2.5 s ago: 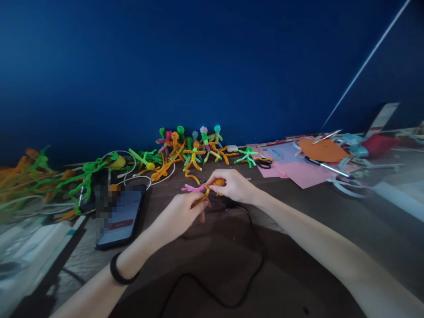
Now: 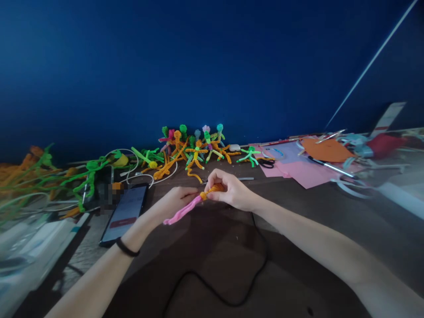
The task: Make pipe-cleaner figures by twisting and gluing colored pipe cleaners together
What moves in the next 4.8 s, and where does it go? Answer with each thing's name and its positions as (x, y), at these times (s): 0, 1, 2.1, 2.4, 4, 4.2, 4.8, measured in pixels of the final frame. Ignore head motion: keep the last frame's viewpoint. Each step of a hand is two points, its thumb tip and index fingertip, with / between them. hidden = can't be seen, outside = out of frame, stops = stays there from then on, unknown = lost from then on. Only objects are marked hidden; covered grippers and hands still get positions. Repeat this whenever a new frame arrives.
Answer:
pink and orange pipe-cleaner figure: (198, 199) (202, 191) (199, 199) (201, 190) (197, 197) (199, 188) (206, 193)
left hand: (199, 194)/(198, 205) (217, 198)/(220, 212) (201, 196)/(198, 207) (205, 195)/(207, 210) (204, 195)/(200, 205) (213, 199)/(213, 213) (204, 195)/(204, 205)
right hand: (206, 198)/(212, 188) (208, 188)/(209, 188) (208, 198)/(216, 193) (209, 189)/(219, 184) (209, 198)/(213, 194) (211, 188)/(212, 184) (211, 192)/(209, 191)

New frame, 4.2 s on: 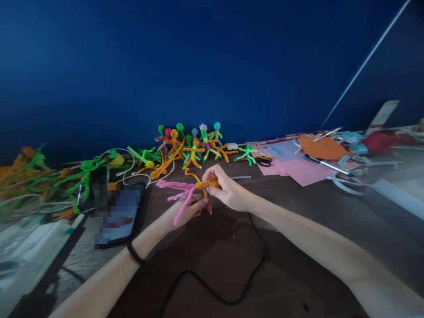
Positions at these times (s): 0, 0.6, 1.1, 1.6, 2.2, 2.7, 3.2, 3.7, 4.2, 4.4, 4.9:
pink and orange pipe-cleaner figure: (195, 187) (202, 193) (194, 203) (191, 194) (193, 187) (201, 193) (192, 205) (190, 190) (191, 188) (197, 188) (198, 196)
left hand: (209, 198)/(209, 212) (200, 194)/(200, 205) (194, 191)/(193, 199) (200, 193)/(205, 204) (207, 192)/(212, 199) (197, 196)/(198, 209) (195, 189)/(194, 198) (196, 187)/(202, 198) (204, 190)/(210, 199) (204, 193)/(208, 203) (197, 197)/(192, 211)
right hand: (207, 188)/(208, 183) (207, 191)/(205, 190) (205, 204)/(205, 192) (203, 190)/(212, 180) (206, 182)/(210, 176) (204, 193)/(205, 187) (205, 198)/(204, 192) (210, 186)/(213, 180) (204, 185)/(211, 179) (202, 188)/(208, 184) (202, 195)/(206, 191)

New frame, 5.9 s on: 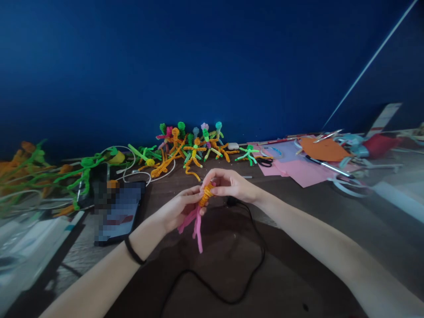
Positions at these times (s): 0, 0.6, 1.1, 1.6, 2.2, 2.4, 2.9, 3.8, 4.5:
pink and orange pipe-cleaner figure: (201, 204) (204, 192) (202, 182) (213, 177) (216, 172) (216, 173) (217, 172) (216, 170) (211, 183)
left hand: (206, 195)/(208, 191) (203, 187)/(211, 192) (203, 187)/(203, 197) (211, 193)/(211, 205) (208, 189)/(208, 199) (207, 188)/(207, 197) (213, 196)/(213, 209) (199, 185)/(197, 186) (203, 185)/(201, 186)
right hand: (209, 193)/(205, 186) (208, 177)/(204, 173) (208, 177)/(198, 180) (213, 170)/(206, 181) (217, 164)/(211, 173) (217, 164)/(212, 173) (219, 162)/(213, 167) (212, 170)/(209, 174) (204, 188)/(203, 192)

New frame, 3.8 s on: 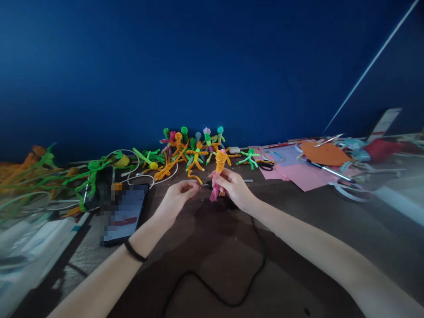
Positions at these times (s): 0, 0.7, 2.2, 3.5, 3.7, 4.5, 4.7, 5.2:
pink and orange pipe-cleaner figure: (218, 174) (213, 186) (217, 185) (215, 185) (216, 185) (221, 180) (216, 188) (217, 190)
left hand: (202, 188)/(200, 189) (205, 188)/(203, 189) (208, 193)/(212, 188) (206, 190)/(207, 191) (205, 190)/(206, 191) (200, 184)/(199, 186) (194, 181)/(188, 190) (146, 168)/(150, 167)
right hand: (214, 174)/(211, 178) (207, 191)/(206, 195) (213, 187)/(210, 192) (206, 192)/(212, 192) (205, 190)/(210, 191) (209, 182)/(215, 185) (207, 190)/(214, 196) (208, 193)/(206, 197)

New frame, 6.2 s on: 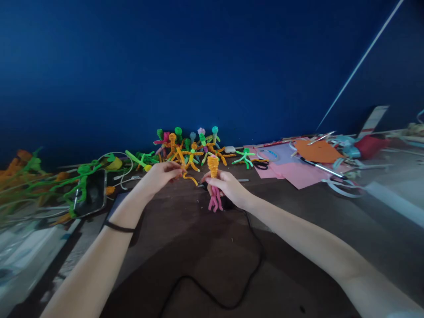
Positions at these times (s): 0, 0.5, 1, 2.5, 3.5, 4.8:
pink and orange pipe-cleaner figure: (214, 181) (213, 185) (213, 186) (203, 187) (185, 173) (186, 177)
black hot glue gun: (224, 200) (224, 200) hidden hidden (216, 184) (213, 174)
short curved orange pipe cleaner: (191, 178) (198, 182) (198, 184) (190, 185) stops
left hand: (185, 171)/(183, 171) (197, 187)/(197, 187) (200, 186)/(198, 187) (189, 192)/(195, 193) (186, 174)/(190, 180) (195, 180)/(188, 182)
right hand: (206, 181)/(203, 182) (201, 189)/(206, 186) (200, 188)/(206, 190) (202, 183)/(207, 198) (213, 191)/(225, 192) (209, 179)/(214, 191)

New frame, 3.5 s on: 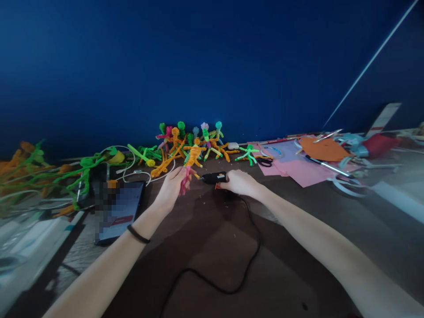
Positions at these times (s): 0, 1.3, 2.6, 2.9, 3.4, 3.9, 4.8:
black hot glue gun: (219, 179) (218, 167) (218, 167) (218, 167) (219, 167) (222, 169) (226, 188)
short curved orange pipe cleaner: (195, 174) (195, 174) (195, 174) (195, 174) (195, 174) (198, 177) (204, 181)
left hand: (189, 167)/(194, 174) (198, 174)/(191, 176) stops
right hand: (216, 186)/(228, 188) (213, 173)/(218, 186) (211, 174)/(221, 184) (211, 173)/(221, 183) (211, 173)/(221, 184) (220, 164)/(217, 171) (206, 180)/(203, 182)

